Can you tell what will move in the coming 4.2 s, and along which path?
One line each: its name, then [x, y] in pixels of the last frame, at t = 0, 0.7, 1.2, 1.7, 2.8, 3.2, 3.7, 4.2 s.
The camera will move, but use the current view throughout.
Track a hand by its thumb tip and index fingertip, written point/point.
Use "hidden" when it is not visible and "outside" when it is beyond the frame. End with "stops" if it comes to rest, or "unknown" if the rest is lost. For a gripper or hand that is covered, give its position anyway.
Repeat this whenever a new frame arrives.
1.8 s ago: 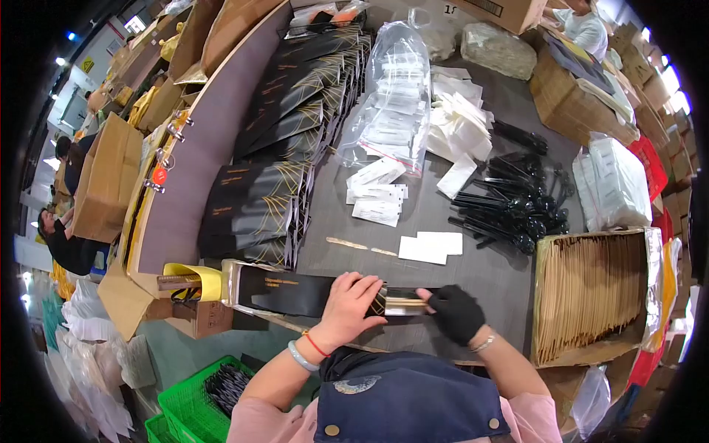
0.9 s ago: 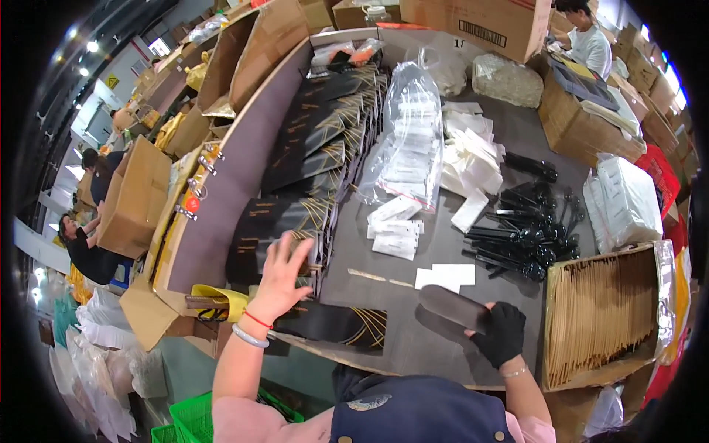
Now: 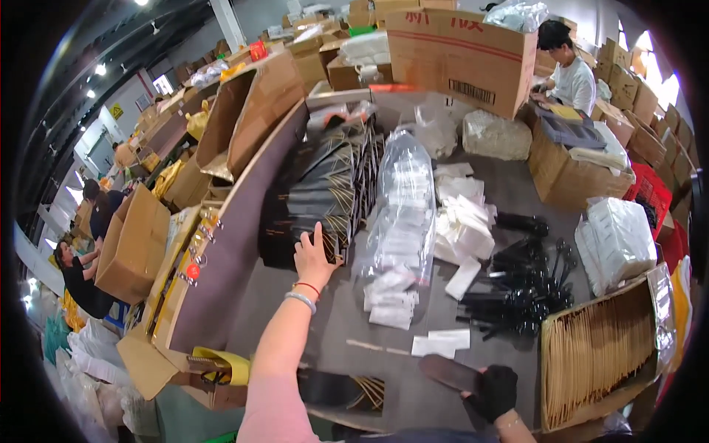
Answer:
metal guide blade: [460, 378] [439, 396] [402, 397] [422, 396] stops
stack of black sleeves: [306, 221] [301, 259] stops
black cutlery sleeve: [301, 253] [297, 325] stops
pair of wooden chopsticks: hidden hidden hidden hidden [481, 300] [495, 323] [453, 360] [437, 381]
black plastic spoon: hidden hidden hidden hidden hidden [478, 370] [467, 372] [420, 386]
small white sachet: hidden hidden [389, 317] [428, 346] [423, 396] [419, 396] stops
folded white napkin: [433, 348] [433, 348] [433, 348] [435, 348] [426, 396] [422, 395] [413, 397] [416, 396]
left hand: [339, 267]/[318, 224] [385, 395]/[360, 365] [386, 355]/[380, 330] [418, 346]/[420, 339] [409, 404]/[419, 394] [398, 404]/[408, 398] [390, 418]/[399, 403] [394, 419]/[404, 398]
right hand: [464, 396]/[482, 371] [454, 409]/[463, 382] [421, 403]/[425, 378] [571, 385]/[578, 381] [508, 309]/[503, 298] [514, 335]/[513, 326] [478, 371]/[482, 365] [460, 389]/[456, 373]

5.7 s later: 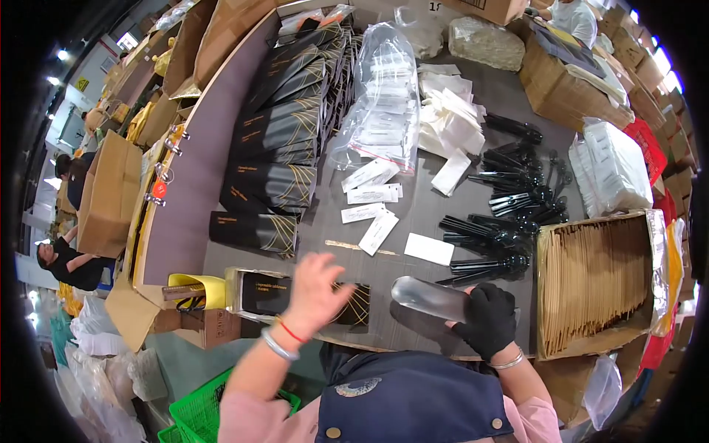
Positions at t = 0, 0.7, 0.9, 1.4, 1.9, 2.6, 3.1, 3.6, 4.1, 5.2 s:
metal guide blade: [443, 302] [404, 308] [391, 307] [413, 305] [413, 305] [413, 305] [413, 305] [413, 305] [420, 303] [389, 307]
black cutlery sleeve: [297, 297] [302, 296] [306, 296] [302, 299] [302, 299] [307, 298] [305, 299] [334, 302] [336, 301] [252, 238]
pair of wooden chopsticks: hidden hidden hidden hidden [485, 239] [409, 289] [419, 307] [416, 311] hidden hidden
black plastic spoon: hidden hidden hidden [474, 277] [474, 277] [415, 303] [404, 295] hidden hidden hidden
small white sachet: hidden hidden [367, 212] [383, 236] [423, 256] [404, 308] [395, 311] hidden hidden hidden
folded white napkin: [429, 249] [429, 249] [429, 249] [429, 249] [427, 256] [404, 302] [393, 301] hidden hidden hidden
left hand: [347, 293]/[339, 272] [371, 307]/[348, 271] [377, 287]/[361, 255] [388, 245]/[390, 239] [411, 269]/[412, 253] [391, 334]/[400, 309] [372, 325]/[371, 288] [392, 326]/[402, 290] [391, 314]/[406, 297] [377, 285]/[360, 253]
right hand: [452, 325]/[468, 294] [406, 328]/[417, 295] [396, 321]/[402, 286] [563, 310]/[568, 310] [510, 261]/[515, 254] [434, 303]/[437, 293] [431, 311]/[418, 295] [435, 310]/[440, 303] [413, 321]/[424, 295] [393, 323]/[396, 288]

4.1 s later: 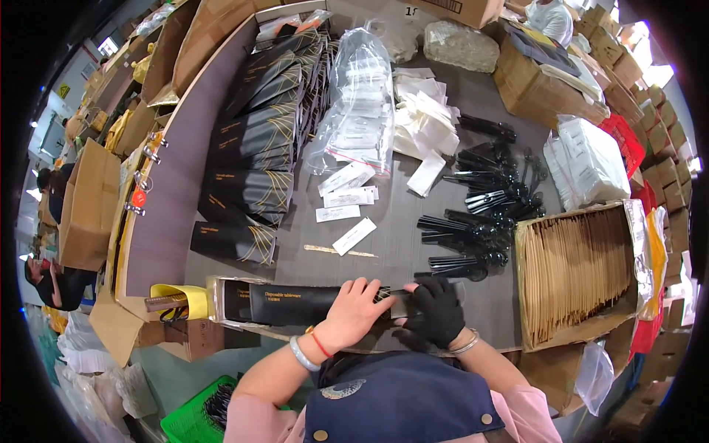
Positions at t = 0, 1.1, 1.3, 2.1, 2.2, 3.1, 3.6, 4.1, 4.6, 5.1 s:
metal guide blade: [403, 301] [373, 308] [393, 305] stops
black cutlery sleeve: [319, 305] [232, 246] stops
pair of wooden chopsticks: hidden hidden hidden hidden hidden hidden hidden [517, 291] [475, 230] [499, 243]
black plastic spoon: hidden hidden hidden hidden hidden hidden hidden [450, 275] [447, 278] [471, 281]
small white sachet: [353, 236] [353, 236] [357, 232] [359, 259] [360, 257] [377, 236] [396, 231] [387, 214] [392, 306] [376, 308]
bunch of white napkins: [425, 126] [425, 126] [425, 126] [424, 124] [423, 124] [396, 231] stops
folded white napkin: hidden hidden hidden hidden hidden hidden hidden [389, 213] [392, 306] [377, 307]
left hand: [374, 315]/[389, 298] [358, 287]/[341, 256] [348, 250]/[345, 242] [350, 276]/[348, 272] [350, 275]/[348, 271] [370, 253]/[365, 248] [389, 249]/[391, 241] [379, 227]/[378, 206] [374, 316]/[381, 299] [358, 339]/[367, 315]
right hand: [397, 320]/[406, 294] [377, 324]/[378, 289] [460, 283]/[471, 264] [415, 147]/[423, 121] [419, 147]/[425, 129] [543, 286]/[555, 274] [550, 293]/[556, 289] [505, 294]/[505, 289] [483, 269]/[496, 252] [483, 298]/[500, 282]

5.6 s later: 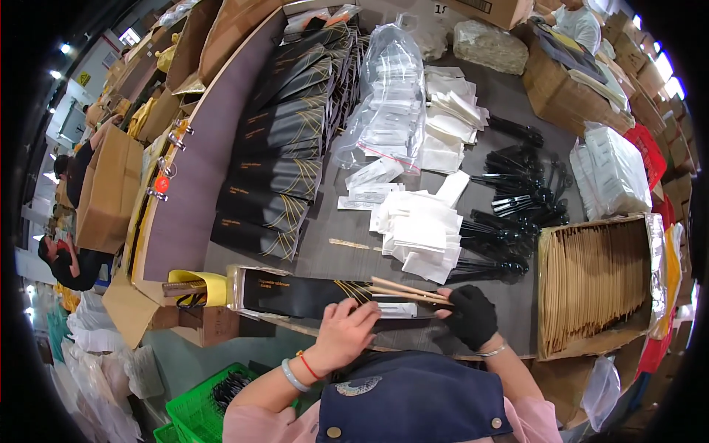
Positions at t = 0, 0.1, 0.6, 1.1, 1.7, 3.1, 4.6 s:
metal guide blade: [417, 308] [417, 308] [417, 308] [453, 292] [425, 309] [411, 304] [411, 304]
black cutlery sleeve: [306, 296] [305, 296] [336, 298] [282, 242] [256, 231] stops
pair of wooden chopsticks: [412, 293] [419, 306] [416, 307] hidden hidden hidden hidden
pair of wooden chopsticks: hidden hidden hidden hidden hidden [544, 239] [420, 304]
black plastic spoon: hidden hidden hidden hidden hidden [483, 275] [412, 295]
small white sachet: hidden hidden hidden hidden hidden [414, 235] [394, 312]
folded white napkin: hidden hidden hidden hidden [417, 229] [420, 229] [395, 308]
left hand: [369, 336]/[377, 309] [367, 330]/[371, 296] [391, 322]/[404, 287] [326, 268]/[334, 257] [376, 306]/[349, 268] [401, 244]/[405, 223] [368, 326]/[370, 294]
right hand: [439, 317]/[446, 295] [449, 316]/[448, 297] [420, 315]/[423, 308] [453, 318]/[474, 286] [427, 330]/[439, 298] [540, 289]/[551, 277] [455, 312]/[445, 298]

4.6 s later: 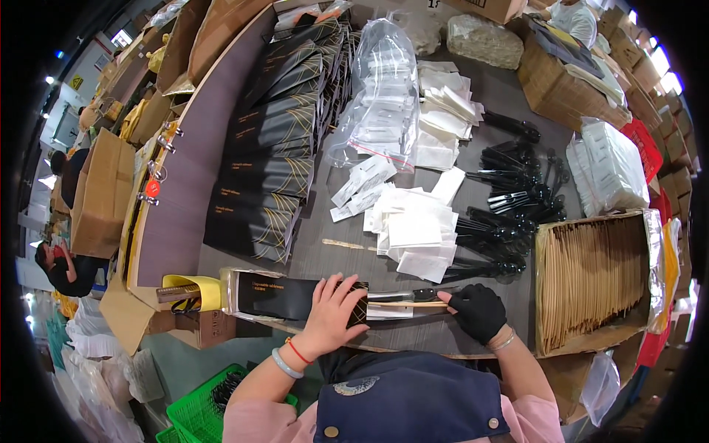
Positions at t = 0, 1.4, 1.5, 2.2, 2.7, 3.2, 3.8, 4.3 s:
metal guide blade: [408, 305] [435, 297] [451, 288] [427, 310] [426, 310] [420, 310] stops
black cutlery sleeve: [301, 299] [295, 272] [275, 238] [246, 242] stops
small white sachet: hidden hidden hidden hidden hidden hidden [366, 221] [401, 234]
left hand: [364, 327]/[365, 296] [361, 293]/[365, 289] [323, 259]/[327, 250] [371, 307]/[342, 266] [367, 306]/[348, 283] [358, 230]/[349, 208] [362, 224]/[359, 220] [394, 244]/[389, 233]
right hand: [451, 311]/[441, 297] [440, 320]/[453, 287] [453, 313]/[472, 283] [437, 331]/[448, 296] [439, 329]/[451, 295] [449, 302]/[460, 276] [560, 306]/[565, 305] [572, 297]/[570, 289]

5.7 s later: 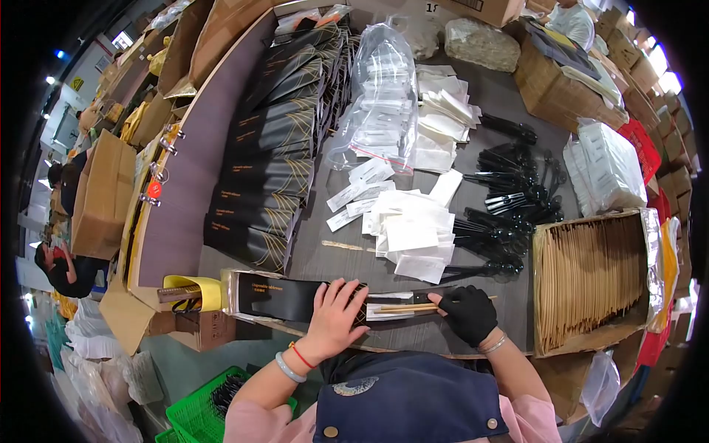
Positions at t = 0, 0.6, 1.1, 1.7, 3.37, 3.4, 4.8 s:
metal guide blade: [405, 305] [405, 305] [445, 294] [393, 309] [405, 307] stops
black cutlery sleeve: [301, 300] [330, 299] [252, 230] [247, 245] stops
pair of wooden chopsticks: hidden hidden hidden hidden [488, 244] [488, 245] [460, 283]
black plastic spoon: hidden hidden hidden hidden [472, 275] [469, 274] [418, 303]
small white sachet: hidden hidden hidden hidden [415, 246] [413, 246] [416, 333]
folded white napkin: hidden hidden hidden [412, 234] [419, 248] [418, 248] [393, 303]
left hand: [364, 328]/[367, 293] [389, 316]/[402, 286] [313, 260]/[318, 246] [369, 303]/[342, 269] [403, 253]/[403, 239] [404, 253]/[404, 239] [390, 337]/[394, 331]
right hand: [443, 311]/[432, 297] [399, 321]/[407, 305] [448, 317]/[467, 285] [401, 326]/[408, 294] [492, 283]/[506, 265] [493, 284]/[508, 266] [464, 297]/[466, 291]

